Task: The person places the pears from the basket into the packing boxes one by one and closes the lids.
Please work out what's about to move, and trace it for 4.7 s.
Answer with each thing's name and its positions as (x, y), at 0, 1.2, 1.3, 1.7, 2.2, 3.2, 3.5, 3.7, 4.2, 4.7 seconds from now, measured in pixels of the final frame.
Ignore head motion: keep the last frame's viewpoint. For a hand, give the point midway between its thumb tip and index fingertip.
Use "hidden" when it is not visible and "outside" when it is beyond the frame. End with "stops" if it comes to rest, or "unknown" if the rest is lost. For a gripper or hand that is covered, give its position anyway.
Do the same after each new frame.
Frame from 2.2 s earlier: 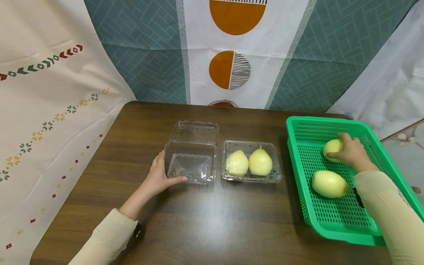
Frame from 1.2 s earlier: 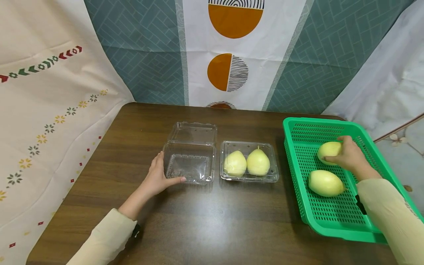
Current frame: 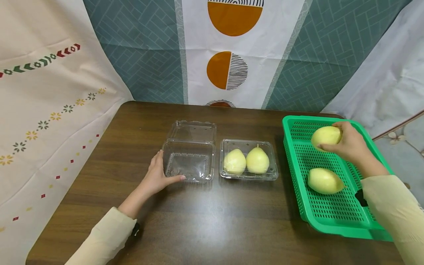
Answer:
yellow-green pear: (327, 138) (290, 129) (287, 129) (276, 130) (260, 127) (229, 130) (220, 131) (216, 133) (207, 138) (194, 139)
right hand: (326, 134) (288, 127) (286, 128) (275, 129) (258, 125) (227, 129) (217, 130) (214, 133) (204, 138) (191, 139)

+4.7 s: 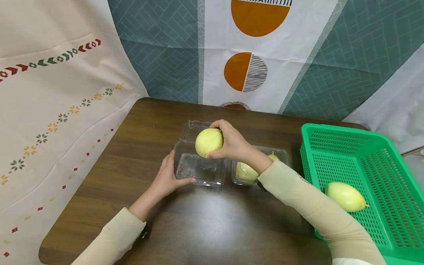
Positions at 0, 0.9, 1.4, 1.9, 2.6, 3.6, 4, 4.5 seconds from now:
yellow-green pear: (209, 143) (192, 154) (187, 162) stops
right hand: (206, 142) (189, 152) (185, 160) (183, 163) (182, 158) (181, 156) (181, 156) (184, 153)

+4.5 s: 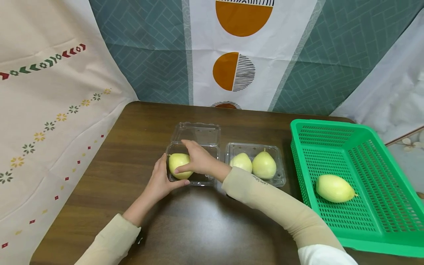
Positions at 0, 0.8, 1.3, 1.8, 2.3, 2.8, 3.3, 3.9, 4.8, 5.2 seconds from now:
right hand: (176, 155) (181, 162) (191, 163) (202, 160) (216, 158) (238, 151) (265, 149) (293, 153) (320, 159) (322, 164)

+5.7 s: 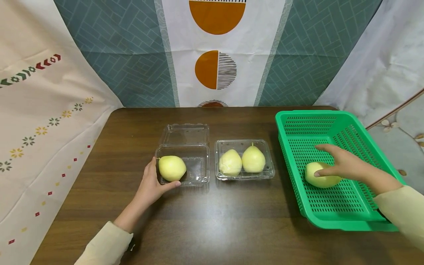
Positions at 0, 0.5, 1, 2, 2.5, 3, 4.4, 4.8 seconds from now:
yellow-green pear: (322, 175) (322, 175) (321, 172) (318, 171) (317, 173) (320, 171) (311, 144) (298, 138)
right hand: (313, 160) (318, 167) (317, 173) (315, 175) (315, 177) (319, 173) (309, 147) (296, 140)

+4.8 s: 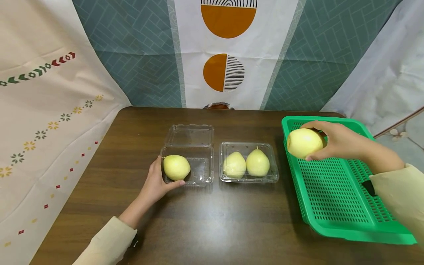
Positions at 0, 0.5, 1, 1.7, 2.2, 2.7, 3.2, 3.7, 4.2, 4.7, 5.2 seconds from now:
yellow-green pear: (305, 144) (291, 133) (276, 129) (252, 127) (237, 132) (220, 141) (209, 147) (201, 151) (197, 151) (195, 152) (195, 154)
right hand: (302, 145) (288, 135) (274, 131) (251, 129) (236, 134) (220, 143) (209, 148) (200, 154) (195, 153) (194, 154) (193, 157)

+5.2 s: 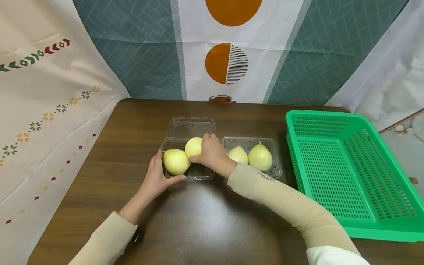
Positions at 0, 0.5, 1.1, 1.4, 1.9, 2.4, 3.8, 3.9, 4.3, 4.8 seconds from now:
yellow-green pear: (196, 149) (200, 158) stops
right hand: (194, 152) (194, 150) (194, 144) (195, 141) (198, 125) (204, 118) (209, 118) (209, 118) unknown

